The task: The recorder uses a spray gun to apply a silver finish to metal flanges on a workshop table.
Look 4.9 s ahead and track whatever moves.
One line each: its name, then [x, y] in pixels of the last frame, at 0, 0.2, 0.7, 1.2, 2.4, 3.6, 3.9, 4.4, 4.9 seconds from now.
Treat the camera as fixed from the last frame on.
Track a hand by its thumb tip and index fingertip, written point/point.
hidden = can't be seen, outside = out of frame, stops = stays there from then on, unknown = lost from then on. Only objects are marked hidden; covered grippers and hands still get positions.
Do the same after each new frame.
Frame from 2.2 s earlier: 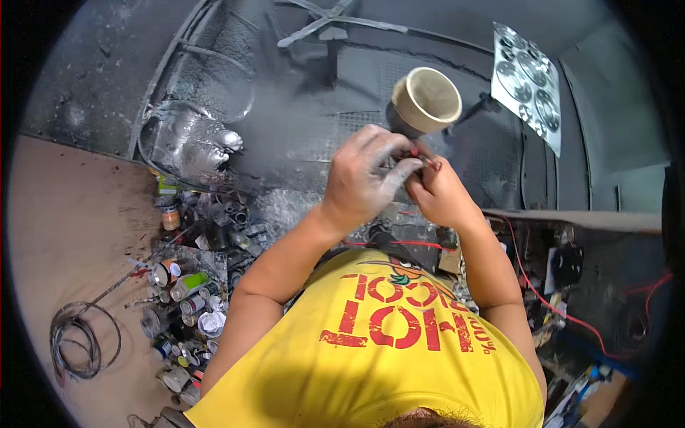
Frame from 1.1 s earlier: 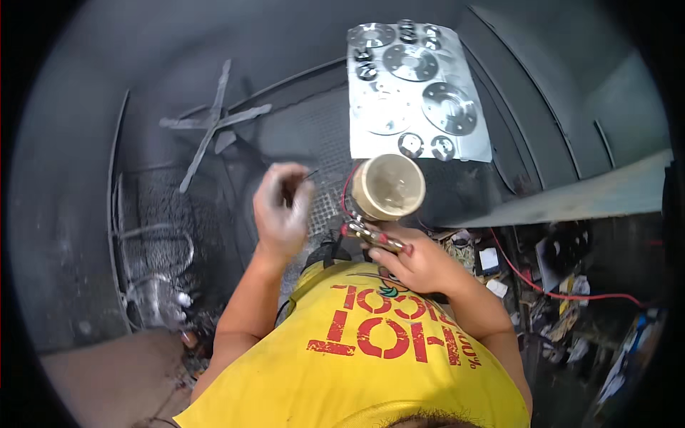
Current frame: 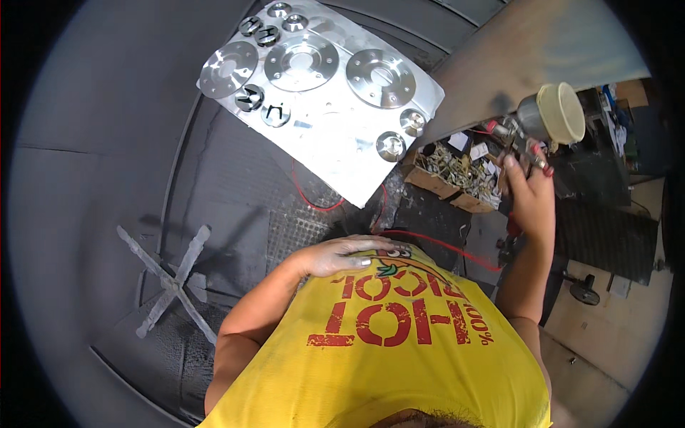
spray gun with paint cup: [527, 137] [495, 192] [524, 210] [463, 245] outside [496, 275] [502, 282] [496, 277] [457, 252]
left hand: [373, 266]/[392, 248] [370, 261]/[388, 250] [388, 281]/[400, 277] [315, 231]/[318, 224] [208, 111]/[213, 101] [452, 326]/[455, 321] [466, 325]/[464, 323] [444, 316]/[447, 310] [259, 128]/[270, 95]
right hand: [510, 159]/[511, 145] [478, 223]/[475, 202] [504, 227]/[507, 210] [446, 270]/[447, 244] [350, 27]/[358, 18] [473, 304]/[482, 279] [486, 310]/[493, 288] [477, 307]/[484, 282] [439, 275]/[447, 249]

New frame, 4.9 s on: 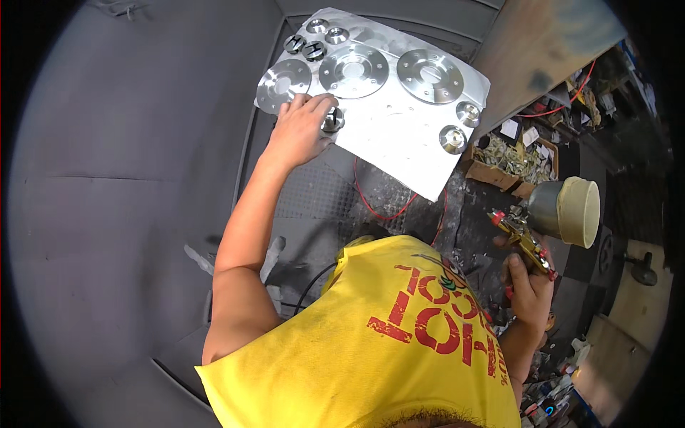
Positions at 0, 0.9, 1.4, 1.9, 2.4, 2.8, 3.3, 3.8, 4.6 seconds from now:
spray gun with paint cup: [530, 230] [544, 235] [562, 266] [559, 273] [558, 260] [547, 243] [562, 226] [593, 226] [586, 223]
left hand: [328, 135]/[333, 103] [497, 293]/[498, 285] [525, 313]/[521, 308] [527, 312]/[525, 310] [520, 307]/[515, 302] [508, 293]/[509, 287] [524, 283]/[522, 276] [565, 270]/[561, 269] [567, 271]/[562, 267]
right hand: [516, 254]/[520, 229] [523, 257]/[531, 232] [544, 293]/[550, 271] [545, 302]/[549, 280] [541, 285]/[546, 263] [525, 263]/[535, 239] [544, 245]/[549, 222] [583, 249]/[582, 231] [581, 249]/[581, 232]

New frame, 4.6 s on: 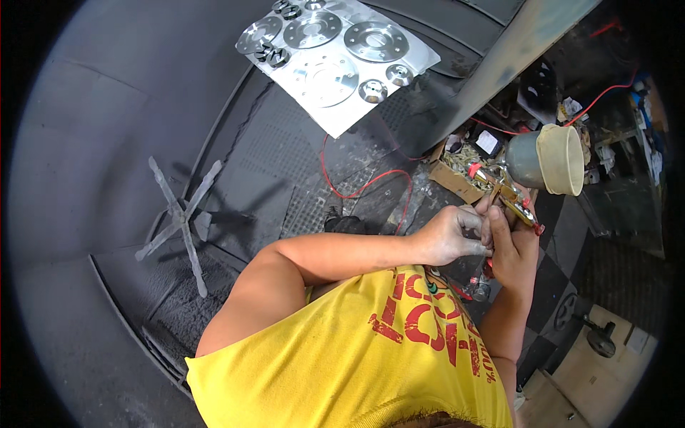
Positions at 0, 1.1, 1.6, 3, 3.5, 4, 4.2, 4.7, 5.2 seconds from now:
spray gun with paint cup: [512, 185] [475, 137] [482, 148] [427, 141] [423, 141] [411, 139] [412, 148] [461, 170] [528, 149]
left hand: [486, 252]/[479, 246] [445, 208]/[443, 206] [449, 215]/[440, 212] [436, 210]/[432, 189] [430, 205]/[419, 203] [422, 205]/[424, 189] [425, 209]/[430, 191] [440, 242]/[442, 228] [382, 218]/[389, 228]
right hand: [496, 207]/[496, 186] [447, 154]/[450, 138] [453, 166]/[454, 153] [408, 175]/[408, 143] [402, 170]/[401, 145] [389, 167]/[387, 141] [394, 178]/[393, 150] [440, 192]/[443, 166] [504, 164]/[513, 151]

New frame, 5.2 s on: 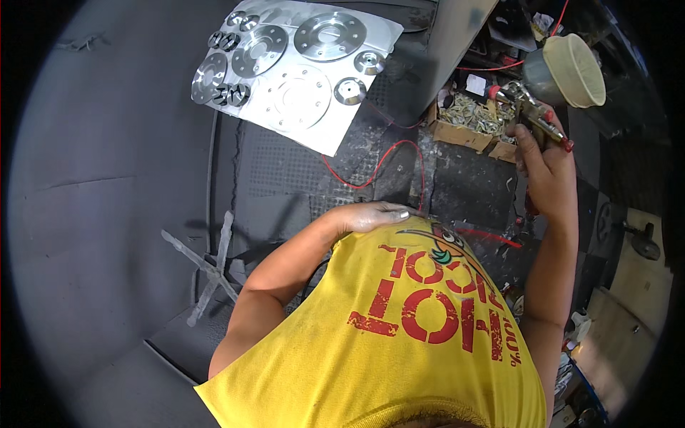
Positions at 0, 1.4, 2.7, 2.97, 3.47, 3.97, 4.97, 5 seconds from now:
spray gun with paint cup: [534, 105] [504, 166] [433, 111] [489, 56] [425, 53] [366, 10] [308, 79] [309, 80]
left hand: [409, 216]/[418, 220] [372, 220]/[379, 215] [358, 214]/[366, 212] [346, 212]/[357, 209] unknown
right hand: [516, 130]/[519, 110] [489, 194]/[486, 168] [421, 152]/[428, 130] [475, 84]/[477, 76] [411, 88]/[413, 69] [357, 38]/[364, 25] [303, 115]/[311, 88] [304, 116]/[311, 89]

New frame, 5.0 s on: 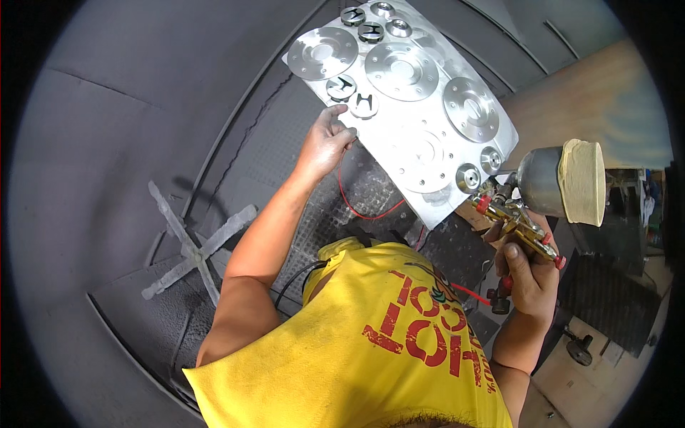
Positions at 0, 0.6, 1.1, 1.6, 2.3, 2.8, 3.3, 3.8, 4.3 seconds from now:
spray gun with paint cup: [524, 214] [519, 170] [560, 85] [483, 99] [592, 186] [549, 295] [562, 290] [592, 256] [550, 289]
left hand: [352, 134]/[346, 113] [340, 173]/[333, 171] [355, 201]/[347, 212] [355, 196]/[351, 205] [391, 221]/[389, 222] [425, 223]/[427, 225] [404, 215]/[407, 218] [354, 206]/[356, 209] [325, 191]/[326, 196]
right hand: [509, 243]/[512, 213] [502, 199]/[503, 177] [542, 97]/[542, 104] [472, 132]/[467, 109] [576, 194]/[567, 188] [536, 303]/[539, 289] [550, 301]/[551, 288] [579, 267]/[584, 253] [538, 308]/[536, 298]

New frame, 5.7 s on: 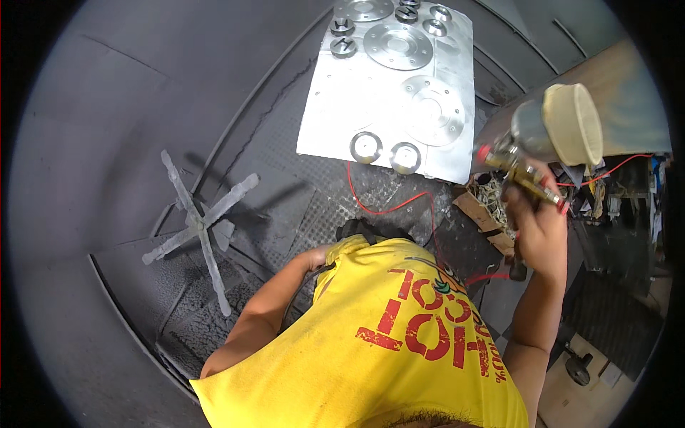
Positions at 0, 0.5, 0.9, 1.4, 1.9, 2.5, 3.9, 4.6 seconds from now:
spray gun with paint cup: [527, 164] [529, 83] [537, 116] [570, 86] [521, 41] [556, 43] [543, 251] [566, 240]
left hand: [347, 252]/[350, 255] [342, 247]/[341, 252] [339, 242]/[337, 245] [338, 229]/[334, 237] [337, 229]/[334, 233] [348, 209]/[348, 206] [427, 175]/[429, 179] [387, 186]/[392, 190]
right hand: [513, 190]/[516, 166] [514, 102]/[513, 97] [529, 136]/[529, 120] [555, 95]/[553, 106] [518, 49]/[514, 69] [542, 49]/[533, 57] [530, 262]/[530, 248] [554, 257]/[558, 241]

